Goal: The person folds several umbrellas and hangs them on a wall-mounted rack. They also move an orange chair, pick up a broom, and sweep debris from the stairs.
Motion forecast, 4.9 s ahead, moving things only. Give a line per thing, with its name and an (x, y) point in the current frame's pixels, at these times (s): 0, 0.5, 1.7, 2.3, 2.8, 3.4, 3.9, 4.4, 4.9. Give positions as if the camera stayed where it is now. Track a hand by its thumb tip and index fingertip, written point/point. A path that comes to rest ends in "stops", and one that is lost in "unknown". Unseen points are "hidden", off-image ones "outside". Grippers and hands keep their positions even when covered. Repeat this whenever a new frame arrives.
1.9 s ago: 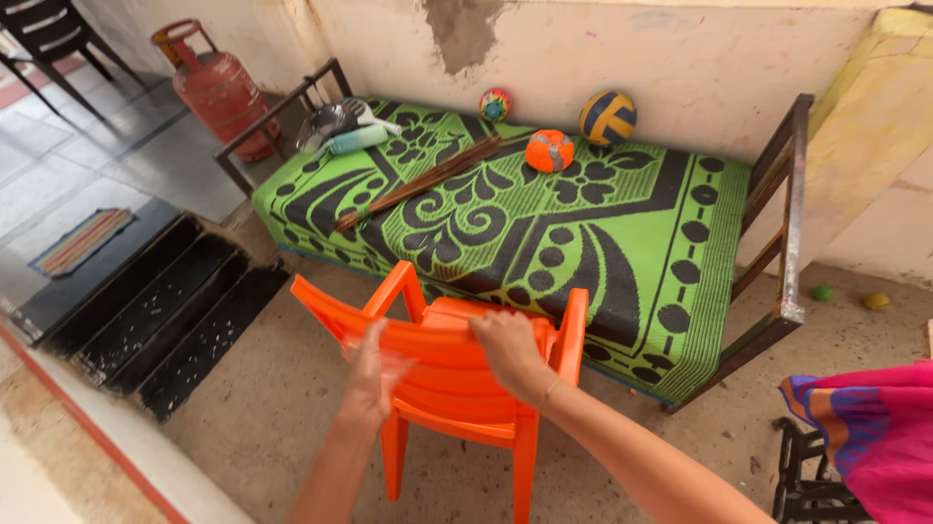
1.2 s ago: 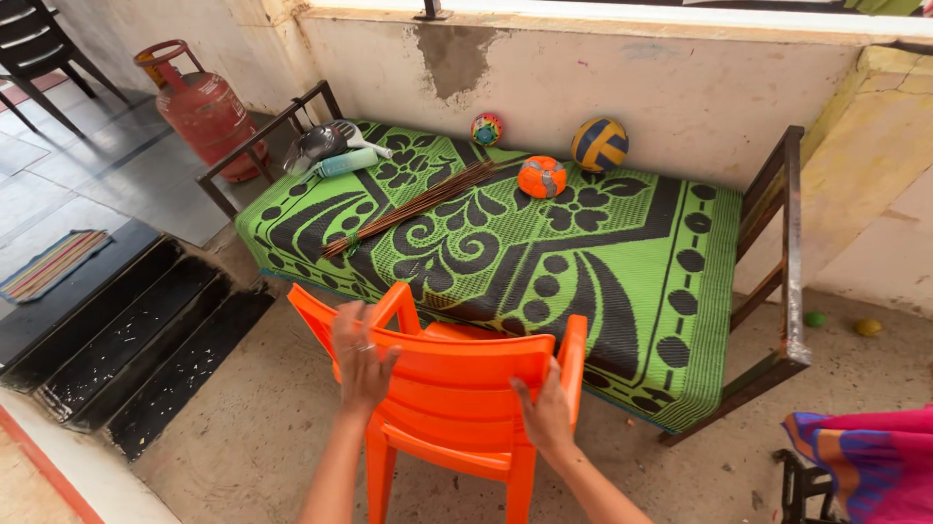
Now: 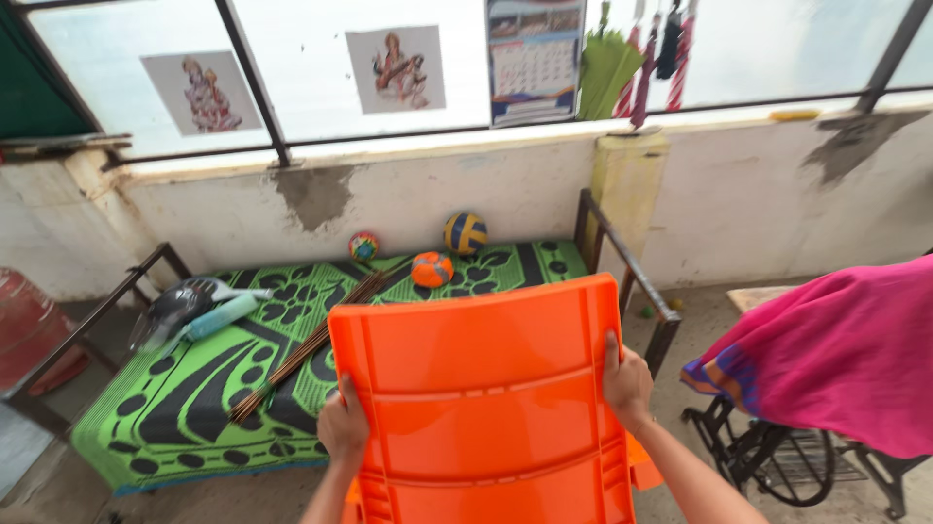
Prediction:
orange plastic chair: (484, 422) (495, 286) (471, 233) (456, 256) (549, 304) stops
white mosquito swatter racket: (223, 291) (223, 291) (223, 291) (223, 291) (223, 291) (223, 291) (223, 291) (223, 291) (209, 308)
left hand: (347, 375)/(354, 406) (303, 156)/(314, 200) (375, 211)/(357, 196) (367, 268)/(354, 243) (315, 330)/(295, 300) (210, 398)/(195, 368) (199, 381)/(191, 367) (202, 386)/(190, 379) (172, 377)/(151, 379)
right hand: (611, 332)/(606, 353) (675, 118)/(659, 160) (525, 253)/(534, 245) (472, 311)/(454, 294) (349, 362)/(323, 355) (237, 401)/(220, 377) (258, 368)/(250, 351) (255, 328)/(252, 319) (257, 329)/(265, 316)

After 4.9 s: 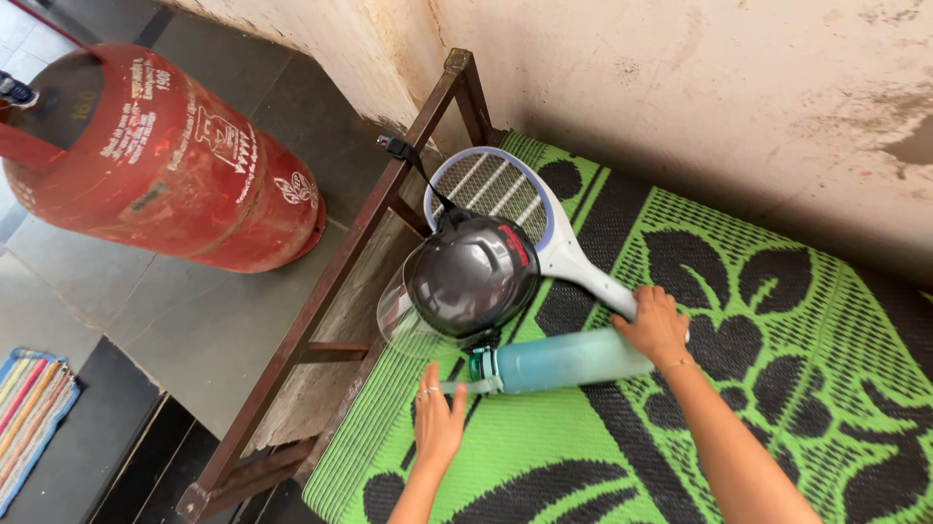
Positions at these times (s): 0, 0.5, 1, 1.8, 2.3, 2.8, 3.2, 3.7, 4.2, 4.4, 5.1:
black helmet with visor: (466, 277) (469, 263) (490, 316) (509, 369) stops
white mosquito swatter racket: (551, 247) (560, 241) (561, 250) (602, 336) (619, 399) stops
teal water bottle: (566, 361) (566, 361) (566, 361) outside outside outside outside stops
left hand: (462, 386)/(432, 361) (422, 310)/(432, 326) (443, 377)/(467, 389) outside/(552, 513) outside outside outside outside outside outside outside
right hand: (615, 323)/(637, 296) (623, 352)/(641, 302) (626, 359)/(645, 310) (619, 453)/(657, 432) outside/(570, 515) outside/(670, 514) outside outside outside outside outside

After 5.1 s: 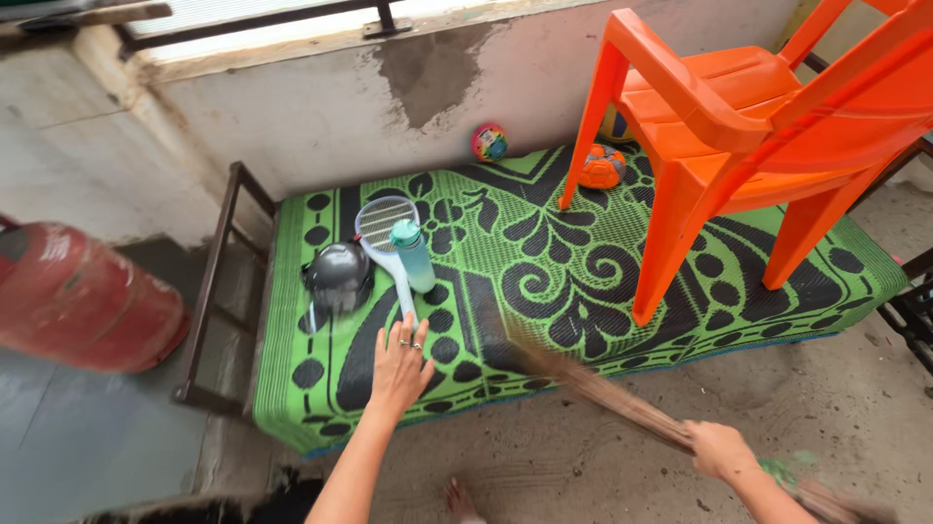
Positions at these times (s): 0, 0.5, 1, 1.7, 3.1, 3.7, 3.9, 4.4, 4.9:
brown stick broom: (671, 429) (533, 473) (392, 494) outside (125, 484) (158, 490) (139, 488) outside outside
left hand: (432, 360)/(422, 318) (385, 438)/(369, 399) outside outside outside outside outside outside outside
right hand: (693, 454)/(681, 425) (546, 468)/(531, 447) (439, 441)/(400, 441) outside (176, 482)/(193, 480) (218, 456)/(190, 463) (218, 465)/(186, 456) (223, 519)/outside outside

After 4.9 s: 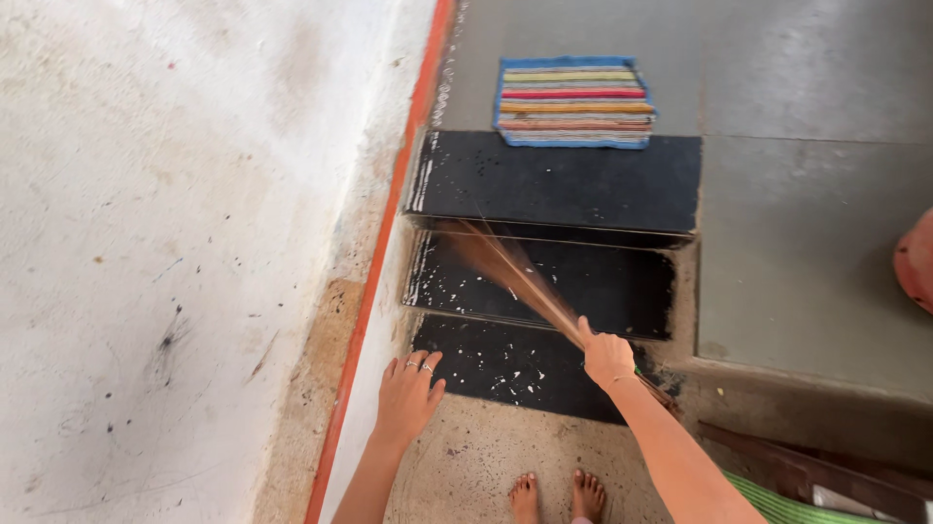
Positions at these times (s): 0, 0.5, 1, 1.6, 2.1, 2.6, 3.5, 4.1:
brown stick broom: (557, 314) (546, 306) (529, 337) (572, 360) (525, 208) (502, 156) outside outside
left hand: (441, 382)/(437, 355) (418, 392)/(415, 370) (419, 394)/(417, 374) (368, 377)/(366, 351) (315, 284)/(307, 259) (369, 250)/(352, 231) outside outside
right hand: (592, 351)/(581, 317) (577, 307)/(549, 290) (577, 328)/(541, 314) (613, 386)/(611, 363) (521, 241)/(530, 237) (500, 179)/(503, 155) outside outside

